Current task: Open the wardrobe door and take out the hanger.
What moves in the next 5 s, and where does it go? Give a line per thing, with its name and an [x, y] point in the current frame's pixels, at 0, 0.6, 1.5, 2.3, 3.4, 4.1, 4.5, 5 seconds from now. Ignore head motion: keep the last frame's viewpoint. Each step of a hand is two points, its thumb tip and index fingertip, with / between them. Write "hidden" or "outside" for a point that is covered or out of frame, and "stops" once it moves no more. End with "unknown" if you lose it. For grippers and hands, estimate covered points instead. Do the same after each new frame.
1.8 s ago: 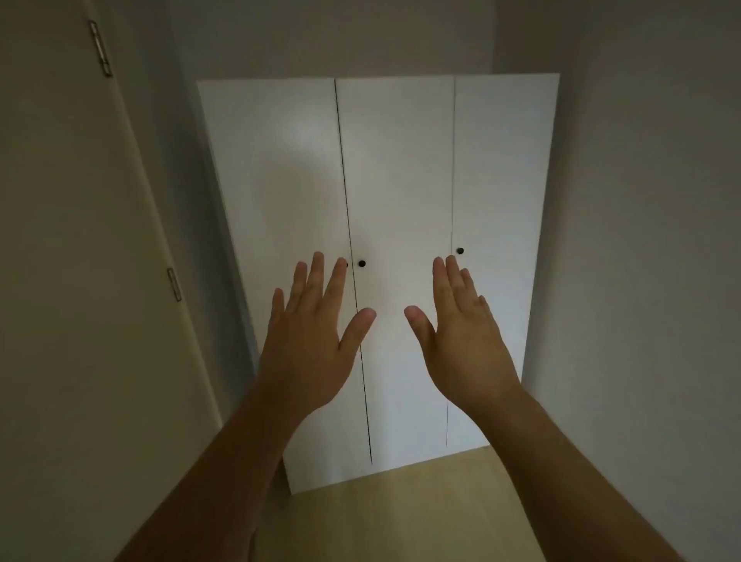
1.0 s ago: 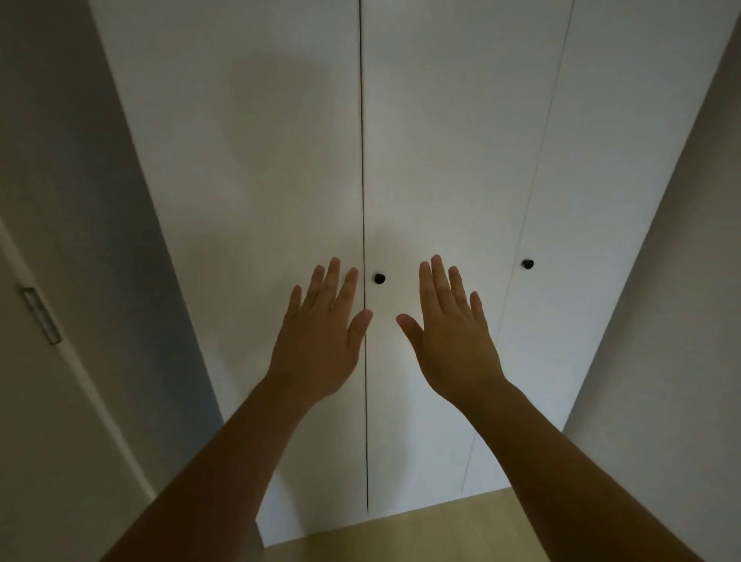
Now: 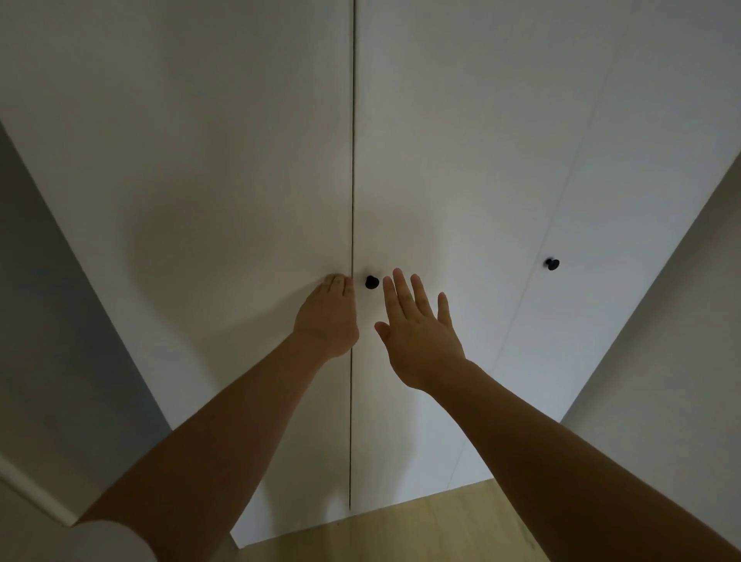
white wardrobe door (left-hinged): [226, 261] [233, 291] [201, 319] [68, 332] [108, 391] stops
white wardrobe door (right-hinged): [452, 255] [452, 255] [452, 255] [452, 255] [452, 255] [443, 254] [458, 271] [537, 304]
left hand: [349, 310]/[345, 273] [332, 344]/[339, 311] [261, 396]/[271, 377] outside [242, 315]/[250, 300] [352, 241]/[367, 251] [379, 276]/[379, 301] [489, 342]/[497, 358]
right hand: [381, 320]/[391, 278] [355, 319]/[339, 304] [296, 419]/[269, 424] outside [286, 334]/[267, 328] [423, 305]/[429, 290] [431, 324]/[433, 306] [535, 362]/[512, 343]

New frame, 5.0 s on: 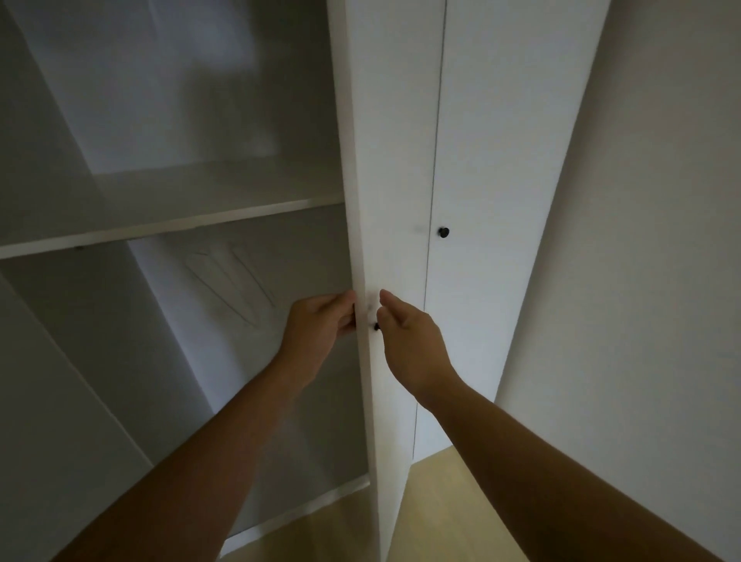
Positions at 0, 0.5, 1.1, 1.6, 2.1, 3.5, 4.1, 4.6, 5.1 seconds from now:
white wardrobe door (right-hinged): [394, 261] [464, 248] [509, 246] [512, 245] [394, 283] stops
white wire hanger: [220, 290] [220, 290] [220, 290] [220, 290] [220, 290] [218, 274] [208, 272] [220, 269] [257, 313]
left hand: [352, 295]/[363, 308] [475, 301]/[481, 309] [569, 294]/[564, 312] [541, 304]/[544, 299] [367, 354]/[371, 348] [228, 269]/[231, 269] [216, 260]/[221, 256] [222, 258]/[230, 257] [289, 306]/[290, 307]
right hand: [383, 303]/[372, 294] [500, 308]/[481, 302] [582, 309]/[572, 329] [605, 334]/[574, 329] [426, 333]/[417, 327] [258, 292]/[268, 299] [254, 302]/[267, 295] [254, 299]/[269, 291] [311, 311]/[306, 318]

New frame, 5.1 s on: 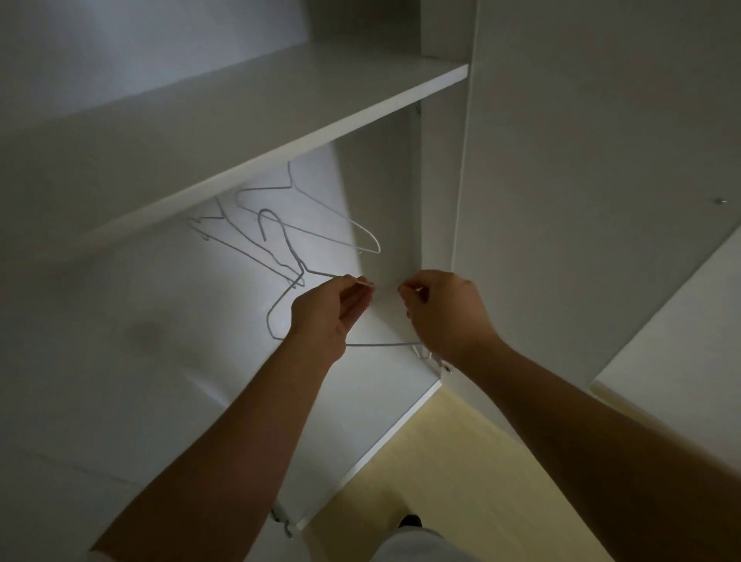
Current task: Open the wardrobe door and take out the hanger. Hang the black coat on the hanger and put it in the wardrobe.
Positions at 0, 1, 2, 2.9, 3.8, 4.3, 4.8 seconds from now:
white wire hanger: [342, 311] outside hidden hidden hidden hidden hidden
left hand: [357, 283]/[359, 284] outside unknown
right hand: [408, 284]/[399, 293] outside unknown

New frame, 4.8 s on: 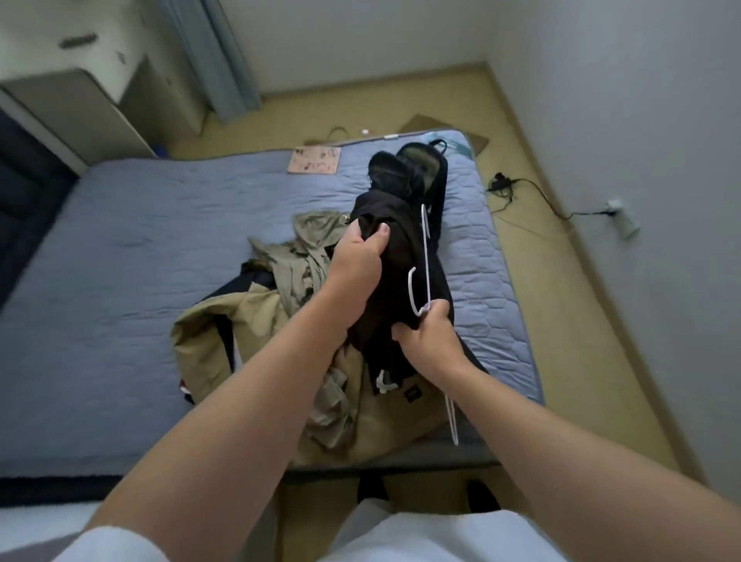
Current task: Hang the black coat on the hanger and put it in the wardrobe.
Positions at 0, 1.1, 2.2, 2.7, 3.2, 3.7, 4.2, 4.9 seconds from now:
white wire hanger: [434, 319] outside hidden hidden hidden hidden hidden hidden
black coat: [394, 295] outside hidden hidden hidden hidden hidden hidden

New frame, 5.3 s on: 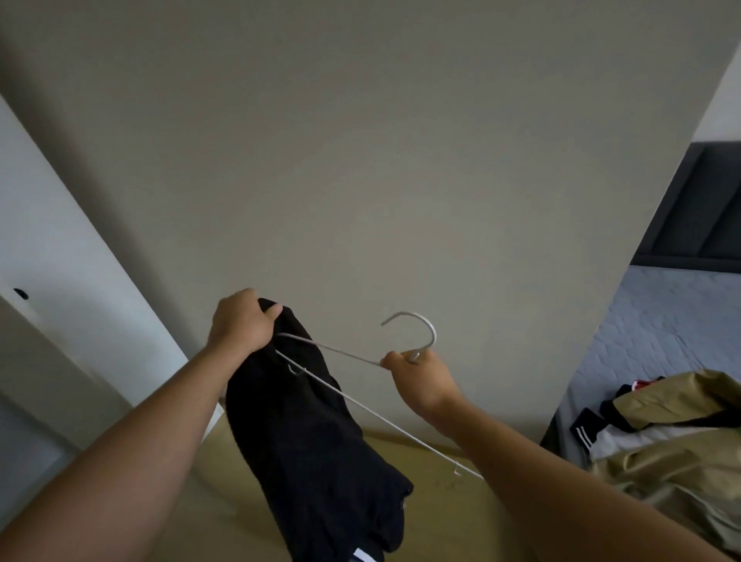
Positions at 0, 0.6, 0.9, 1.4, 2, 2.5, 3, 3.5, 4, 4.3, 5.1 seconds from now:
white wire hanger: [388, 388] [402, 393] [411, 382] [421, 373] [414, 376] [381, 369] [339, 359] [369, 366] [354, 326] [343, 336] [314, 333]
black coat: [313, 446] [350, 433] [371, 416] [408, 413] [400, 415] [379, 415] [382, 410] [385, 412] [356, 400] [339, 404] [341, 407]
left hand: [277, 302]/[258, 312] [400, 314]/[392, 311] [409, 331]/[404, 324] [438, 321]/[402, 325] [429, 324]/[417, 289] [384, 308]/[390, 299] [341, 307]/[353, 263] [383, 319]/[386, 293] [358, 276]/[363, 264] [353, 279]/[349, 267] [311, 269]/[306, 261]
right hand: [387, 359]/[395, 380] [406, 338]/[404, 321] [431, 322]/[433, 350] [433, 308]/[427, 323] [416, 412]/[415, 392] [385, 405]/[399, 402] [415, 357]/[423, 345] [408, 314]/[401, 276] [432, 394]/[433, 383] [374, 386]/[406, 395] [392, 391]/[409, 393]

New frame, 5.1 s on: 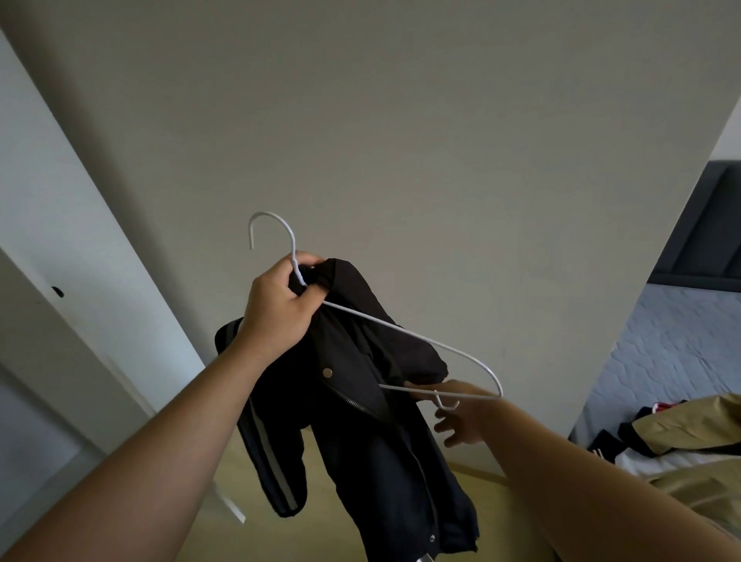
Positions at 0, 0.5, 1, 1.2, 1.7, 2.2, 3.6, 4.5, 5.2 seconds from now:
white wire hanger: [330, 336] [320, 339] [287, 343] [277, 356] [297, 365] [319, 352] [366, 347] [357, 344] [242, 418]
black coat: [353, 411] [342, 413] [339, 418] [343, 419] [344, 421] [350, 408] [394, 435] [385, 425] [310, 493]
left hand: [329, 275]/[325, 267] [329, 279]/[325, 269] [285, 292]/[281, 282] [279, 308]/[278, 293] [318, 326]/[295, 307] [335, 313]/[315, 305] [387, 306]/[390, 297] [299, 319]/[286, 280] [170, 391]/[175, 408]
right hand: [404, 398]/[420, 403] [418, 396]/[417, 387] [429, 324]/[424, 331] [436, 294]/[433, 303] [419, 263]/[425, 272] [395, 224]/[384, 244] [413, 296]/[407, 299] [375, 320]/[403, 339] [263, 367]/[301, 388]

